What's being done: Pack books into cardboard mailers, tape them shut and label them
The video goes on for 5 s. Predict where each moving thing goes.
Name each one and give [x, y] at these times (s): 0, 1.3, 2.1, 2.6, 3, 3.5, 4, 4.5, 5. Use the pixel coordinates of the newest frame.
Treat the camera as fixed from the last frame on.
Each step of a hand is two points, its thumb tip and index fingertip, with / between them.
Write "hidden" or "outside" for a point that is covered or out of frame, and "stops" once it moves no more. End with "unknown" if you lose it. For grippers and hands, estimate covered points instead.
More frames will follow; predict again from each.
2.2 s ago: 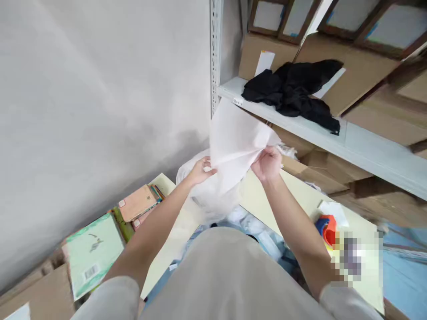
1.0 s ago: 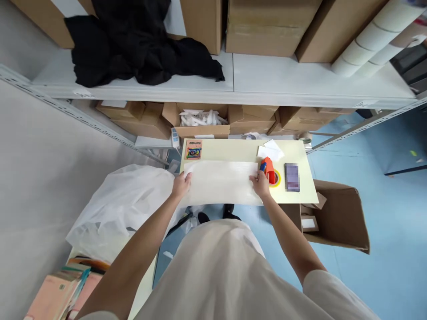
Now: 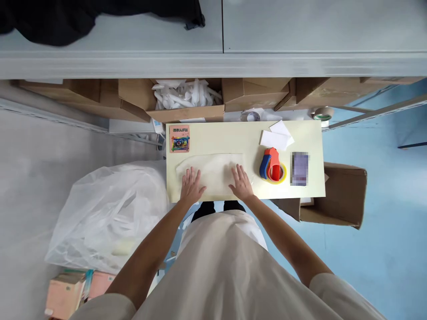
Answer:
white foam wrapping sheet: [210, 175] [208, 175] [208, 175] [208, 175] [208, 175] [218, 175] [218, 171] [220, 172] [217, 173]
small pink book: [179, 139] [183, 140] [230, 174] [231, 173] [232, 175] [241, 173] [228, 173] [227, 174] [222, 174]
right hand: [233, 183]/[233, 168] [192, 146]/[194, 145] [241, 182]/[239, 176] [236, 178]/[241, 168] [239, 181]/[241, 175] [239, 186]/[242, 180] [225, 182]/[223, 176] [236, 184]/[238, 176] [220, 186]/[225, 180]

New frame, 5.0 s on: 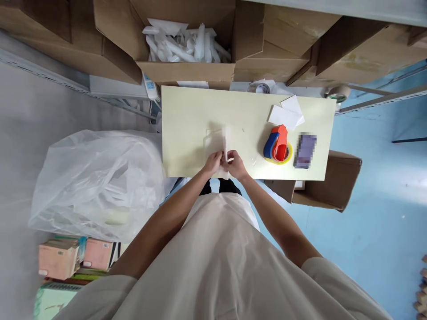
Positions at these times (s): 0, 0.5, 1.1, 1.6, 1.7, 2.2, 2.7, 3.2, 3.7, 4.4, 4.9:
white foam wrapping sheet: [219, 148] [216, 147] [206, 138] [179, 103] stops
small pink book: [225, 149] [216, 149] [207, 141] [180, 107] stops
cardboard mailer box with white labels: hidden hidden hidden hidden hidden hidden hidden [111, 309] [111, 309] [128, 281] [142, 295]
right hand: [222, 163]/[226, 156] [223, 167]/[226, 158] [215, 160]/[217, 148] [188, 128]/[188, 118] [187, 127]/[186, 117] [189, 130]/[192, 118] [223, 166]/[224, 159] [211, 175]/[210, 170] [153, 252]/[152, 247] outside outside

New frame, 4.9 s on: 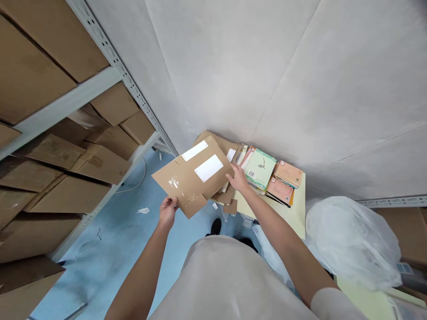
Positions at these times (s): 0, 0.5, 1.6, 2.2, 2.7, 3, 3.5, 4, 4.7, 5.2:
cardboard mailer box with white labels: [195, 174] [221, 189] outside outside outside outside outside outside outside outside
left hand: [178, 196]/[174, 199] [187, 188]/[183, 178] unknown
right hand: [227, 174]/[229, 163] [265, 174]/[262, 174] outside outside outside outside outside outside outside outside

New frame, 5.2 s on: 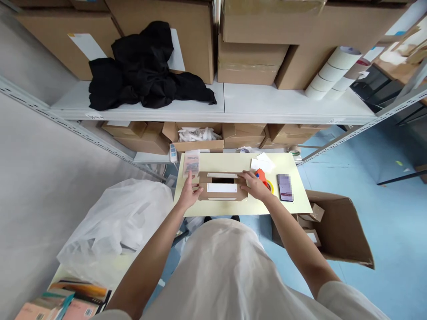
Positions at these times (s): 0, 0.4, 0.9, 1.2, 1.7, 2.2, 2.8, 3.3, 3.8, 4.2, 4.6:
cardboard mailer box with white labels: [222, 187] [223, 184] [222, 189] [222, 186] [222, 187] [222, 186] [220, 189] [211, 197] stops
orange and blue tape dispenser: [263, 181] [263, 181] [263, 181] [263, 181] [263, 181] [260, 179] [252, 167] [229, 181] [230, 181] [230, 182] [225, 183]
left hand: [202, 188]/[192, 171] [204, 185]/[204, 173] [207, 192]/[205, 180] [217, 196]/[216, 181] [217, 197]/[218, 183] [217, 197]/[218, 184] [218, 200]/[219, 186] [211, 185]/[213, 180] [217, 180]/[214, 183] [218, 181]/[217, 183] [209, 181]/[207, 183]
right hand: [243, 187]/[239, 173] [243, 184]/[240, 175] [235, 196]/[240, 180] [234, 194]/[239, 178] [237, 197]/[233, 181] [254, 183]/[256, 182] [259, 169]/[261, 177] [235, 174]/[245, 181] [236, 175]/[247, 182] [236, 177]/[246, 183] [230, 179]/[243, 184]

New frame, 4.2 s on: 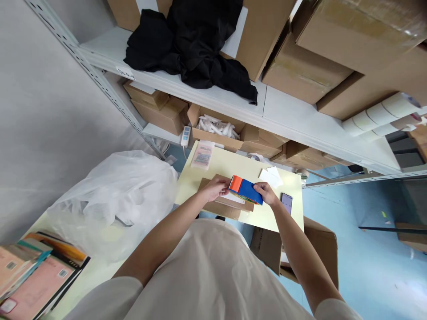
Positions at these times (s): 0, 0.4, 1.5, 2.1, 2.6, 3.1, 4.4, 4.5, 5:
cardboard mailer box with white labels: [224, 201] [224, 201] [225, 196] [234, 195] [237, 195] [237, 193] stops
orange and blue tape dispenser: [246, 189] [242, 190] [245, 193] [257, 196] [271, 205] [276, 207] [273, 203] stops
left hand: [233, 184]/[230, 185] [223, 181]/[220, 181] [211, 185]/[206, 179] [220, 202]/[229, 176] [229, 206]/[234, 178] [256, 213]/[260, 190] [242, 195]/[245, 181] [232, 193]/[228, 175] [226, 190]/[222, 178]
right hand: [253, 186]/[259, 195] [248, 187]/[257, 195] [250, 189]/[258, 198] [261, 192]/[270, 201] [274, 203]/[282, 208] [282, 206]/[289, 212] [265, 208]/[267, 205] [264, 208]/[270, 201] [255, 198]/[257, 189]

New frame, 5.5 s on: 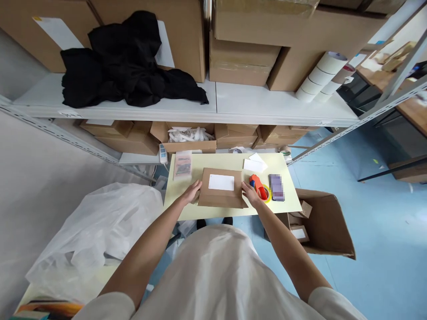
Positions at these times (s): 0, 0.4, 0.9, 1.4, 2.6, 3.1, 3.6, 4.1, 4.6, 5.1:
white foam wrapping sheet: [183, 165] [183, 165] [183, 165] [183, 165] [183, 165] [183, 162] [183, 162] [176, 166] [217, 180] [212, 182]
small pink book: [183, 167] [183, 167] [183, 167] [183, 167] [183, 167] [183, 164] [184, 164] [176, 167] [217, 181] [212, 182]
left hand: [202, 182]/[203, 183] [197, 208]/[196, 199] [195, 180]/[195, 185] [205, 191]/[201, 190] [204, 194]/[195, 176] [187, 173]/[177, 170] [182, 174]/[177, 169] [161, 175]/[152, 172] [206, 176]/[207, 172] [196, 187]/[181, 174]
right hand: [243, 184]/[240, 182] [243, 210]/[241, 199] [253, 185]/[253, 179] [246, 193]/[250, 189] [234, 197]/[246, 178] unknown

